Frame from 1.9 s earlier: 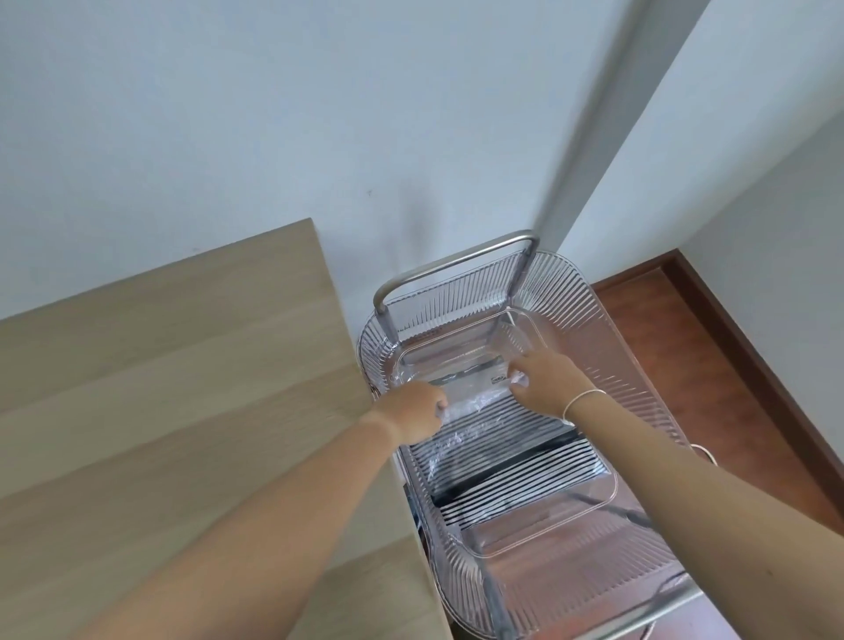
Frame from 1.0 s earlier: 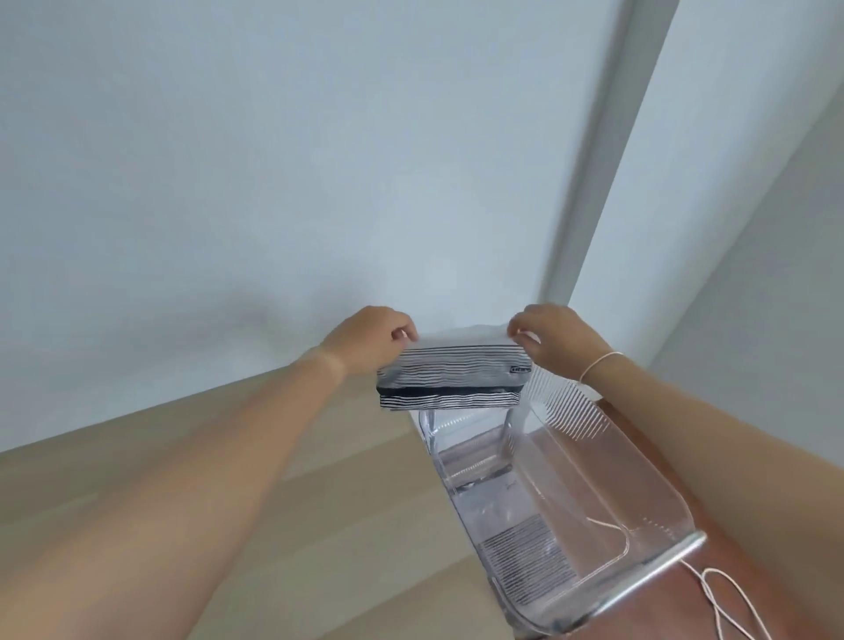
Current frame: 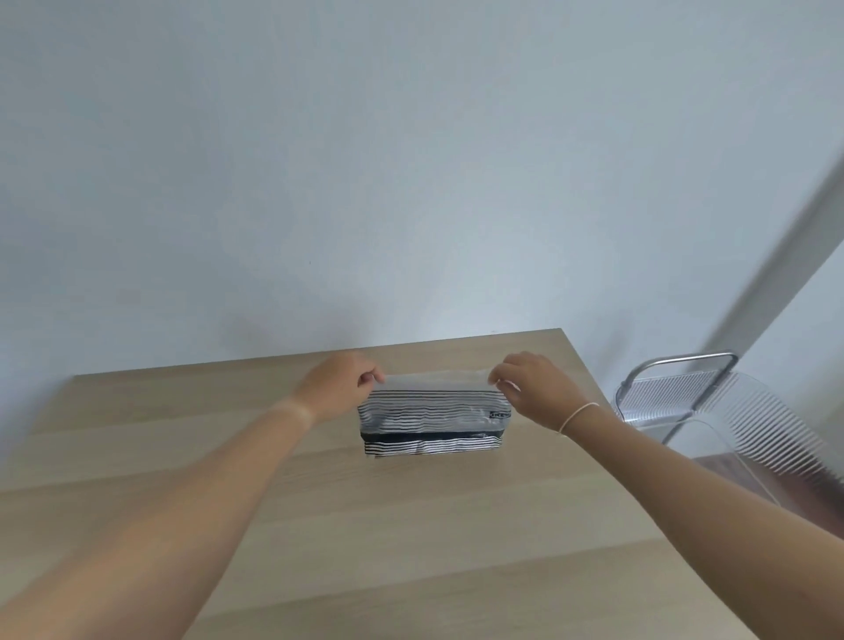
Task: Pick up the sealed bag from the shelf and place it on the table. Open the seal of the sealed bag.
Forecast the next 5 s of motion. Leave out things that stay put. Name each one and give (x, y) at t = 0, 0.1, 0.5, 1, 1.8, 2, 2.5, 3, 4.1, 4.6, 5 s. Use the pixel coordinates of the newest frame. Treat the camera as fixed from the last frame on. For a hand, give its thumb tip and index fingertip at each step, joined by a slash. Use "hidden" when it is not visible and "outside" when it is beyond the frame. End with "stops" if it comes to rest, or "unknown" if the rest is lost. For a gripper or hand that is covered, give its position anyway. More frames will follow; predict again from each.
clear zip bag with black stripes: (434, 414) (433, 406) (432, 416) (444, 498) (438, 504) (439, 492) (457, 490) (459, 485) (440, 476) (448, 495) (438, 508)
left hand: (367, 379)/(380, 384) (367, 374)/(380, 376) (373, 407)/(379, 409) (386, 400)/(391, 407) (408, 474)/(412, 471) (408, 447)/(410, 452) (417, 444)/(421, 436) (411, 421)/(414, 421) (378, 411)/(389, 406) (431, 451)/(443, 421) (427, 419)/(430, 425)
right hand: (502, 377)/(491, 379) (503, 375)/(491, 375) (497, 417)/(494, 416) (491, 412)/(488, 415) (457, 464)/(454, 466) (458, 447)/(458, 449) (466, 430)/(465, 435) (474, 424)/(473, 432) (482, 456)/(485, 459) (456, 443)/(452, 445) (459, 421)/(468, 428)

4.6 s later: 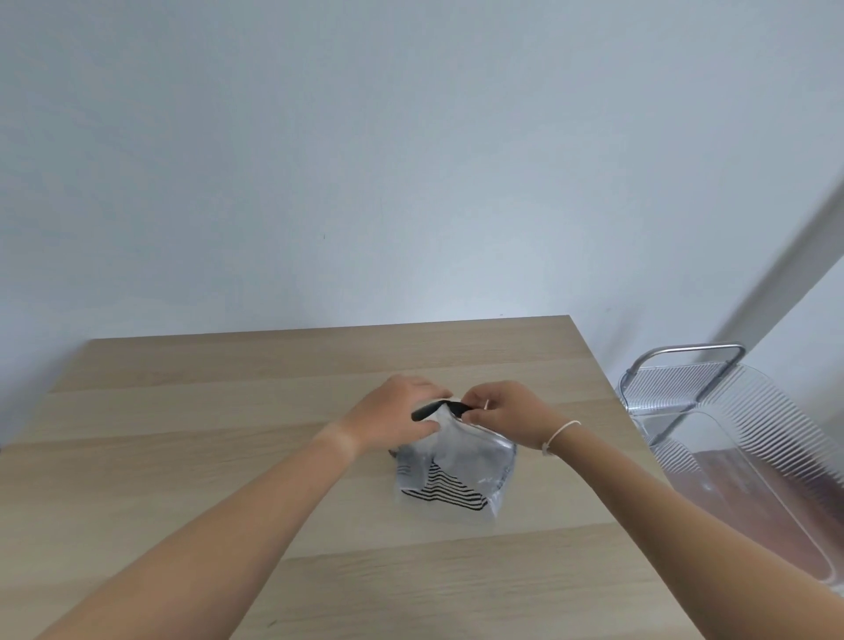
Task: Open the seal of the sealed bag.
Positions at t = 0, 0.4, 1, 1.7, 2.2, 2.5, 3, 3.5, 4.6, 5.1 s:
clear zip bag with black stripes: (454, 462) (444, 473) (445, 456) (414, 463) (402, 463) (415, 461) (453, 439) (424, 454) (447, 450) (447, 429)
left hand: (438, 422)/(451, 395) (436, 390)/(438, 397) (410, 388)/(411, 398) (420, 383)/(426, 384) (416, 379)/(419, 377) (409, 378)/(411, 380) (419, 382)/(423, 376) (433, 372)/(441, 369) (418, 378)/(413, 385) (401, 365)/(402, 373)
right hand: (463, 415)/(459, 417) (468, 394)/(475, 401) (488, 399)/(491, 403) (464, 420)/(461, 414) (450, 428)/(452, 424) (453, 419)/(462, 414) (475, 378)/(477, 383) (451, 420)/(451, 418) (470, 419)/(480, 418) (476, 409)/(496, 416)

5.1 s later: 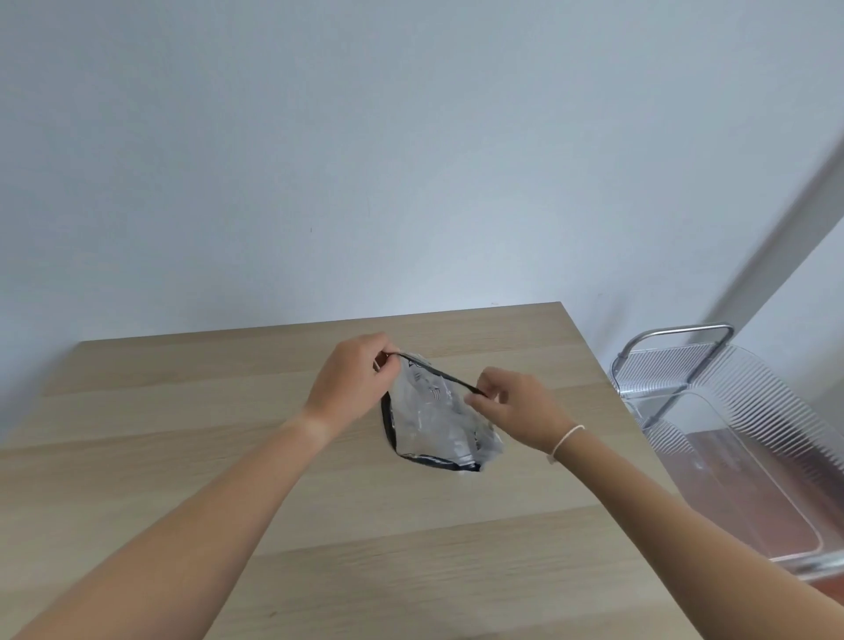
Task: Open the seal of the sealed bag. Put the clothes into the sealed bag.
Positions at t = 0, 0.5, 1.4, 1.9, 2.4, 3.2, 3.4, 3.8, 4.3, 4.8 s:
clear zip bag with black stripes: (437, 417) (447, 406) (441, 390) (422, 389) (431, 386) (396, 419) (397, 418) (395, 421) (416, 412) (411, 401)
rolled white cloth: hidden hidden (478, 437) (468, 433) (458, 430) hidden hidden hidden hidden hidden
left hand: (389, 355)/(391, 363) (379, 363)/(382, 368) (365, 346)/(371, 353) (353, 340)/(360, 344) (349, 351)/(357, 355) (377, 337)/(404, 335) (384, 337)/(412, 338) (403, 352)/(409, 342) (389, 331)/(395, 332) (424, 320)/(431, 313)
right hand: (466, 397)/(486, 403) (491, 376)/(510, 385) (503, 383)/(511, 382) (479, 433)/(482, 435) (507, 404)/(520, 416) (450, 386)/(446, 358) (435, 377)/(434, 368) (436, 376)/(438, 377) (487, 398)/(492, 405) (435, 362)/(444, 364)

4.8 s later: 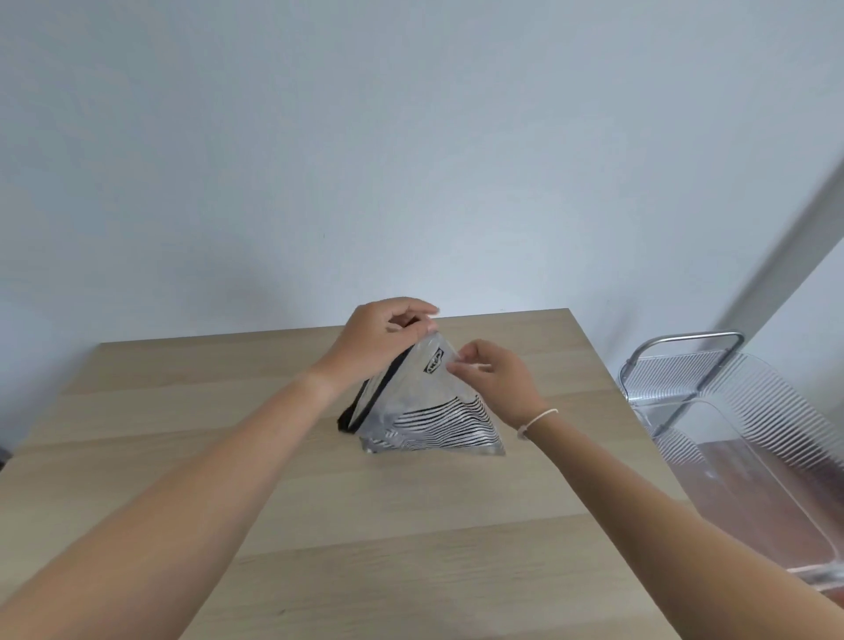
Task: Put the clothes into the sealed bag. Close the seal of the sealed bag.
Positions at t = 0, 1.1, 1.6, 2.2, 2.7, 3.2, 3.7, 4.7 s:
clear zip bag with black stripes: (422, 402) (434, 395) (435, 407) (436, 385) (423, 389) (406, 368) (432, 361) (411, 388)
rolled white cloth: hidden hidden hidden hidden hidden (405, 420) (440, 418) (434, 432)
left hand: (436, 323)/(442, 316) (396, 374)/(395, 364) (406, 376)/(405, 365) (375, 407)/(376, 389) (407, 334)/(405, 332) (355, 321)/(358, 317) (333, 316)/(355, 319) (434, 330)/(436, 333)
right hand: (445, 364)/(454, 367) (476, 339)/(478, 319) (429, 338)/(442, 350) (450, 287)/(465, 298) (428, 350)/(441, 301) (493, 335)/(500, 337) (516, 287)/(514, 293) (463, 305)/(463, 313)

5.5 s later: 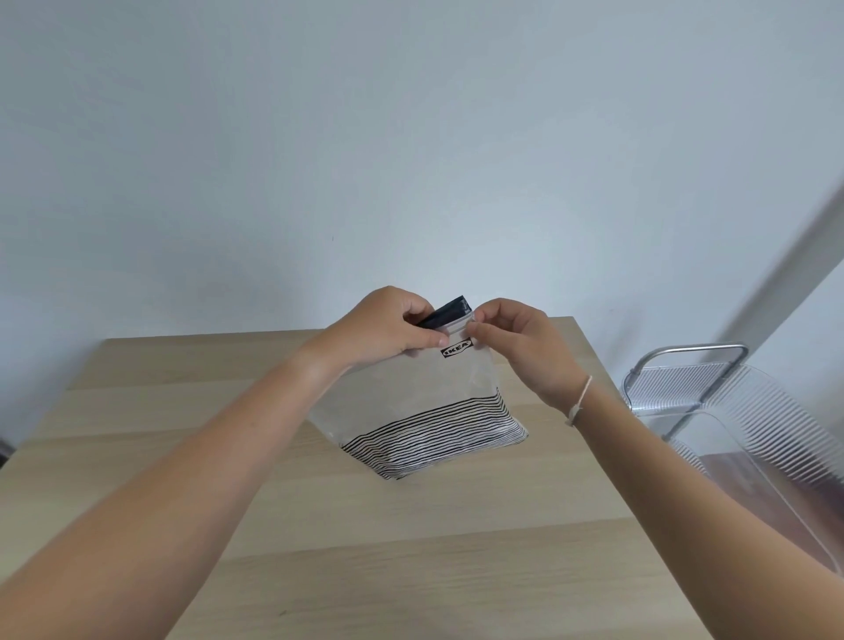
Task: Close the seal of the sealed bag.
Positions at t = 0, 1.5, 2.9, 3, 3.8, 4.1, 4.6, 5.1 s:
rolled white cloth: (439, 442) (450, 439) (428, 450) (427, 448) (423, 453) (423, 452) (429, 449) (434, 459)
left hand: (449, 339)/(440, 340) (451, 335)/(425, 344) (450, 344)/(442, 347) (450, 344)/(441, 348) (456, 339)/(447, 348) (451, 339)/(440, 347) (443, 347)/(433, 353) (447, 357)/(434, 359)
right hand: (464, 326)/(470, 328) (466, 328)/(469, 334) (466, 335)/(479, 341) (466, 335)/(479, 341) (464, 338)/(484, 345) (461, 336)/(480, 344) (477, 328)/(491, 338) (481, 325)/(489, 337)

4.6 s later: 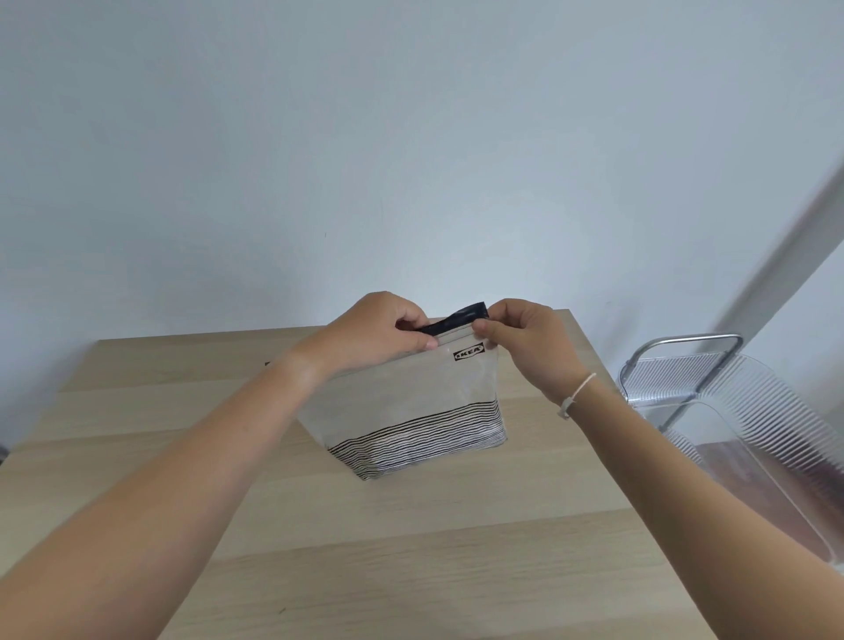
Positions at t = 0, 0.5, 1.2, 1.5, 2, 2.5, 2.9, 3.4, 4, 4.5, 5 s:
clear zip bag with black stripes: (404, 396) (409, 400) (405, 404) (419, 398) (421, 394) (428, 392) (440, 391) (456, 388) (462, 387) (466, 385) (456, 374)
rolled white cloth: (425, 445) (430, 455) (426, 454) (439, 453) (440, 447) (442, 447) (450, 444) (462, 442) (466, 439) (469, 437) (453, 423)
left hand: (437, 342)/(427, 349) (442, 353)/(428, 354) (436, 355)/(419, 354) (428, 359)/(418, 360) (432, 355)/(415, 356) (423, 354)/(406, 358) (414, 356)/(396, 357) (408, 359)/(382, 357) (391, 353)/(370, 355) (383, 348)/(373, 353) (368, 325)/(372, 335)
right hand: (471, 323)/(485, 332) (475, 320)/(484, 332) (469, 340)/(475, 340) (486, 332)/(489, 333) (489, 326)/(493, 328) (501, 325)/(505, 328) (517, 324)/(521, 328) (530, 321)/(531, 323) (543, 323)/(545, 324) (550, 323)/(552, 327) (553, 322)/(547, 326)

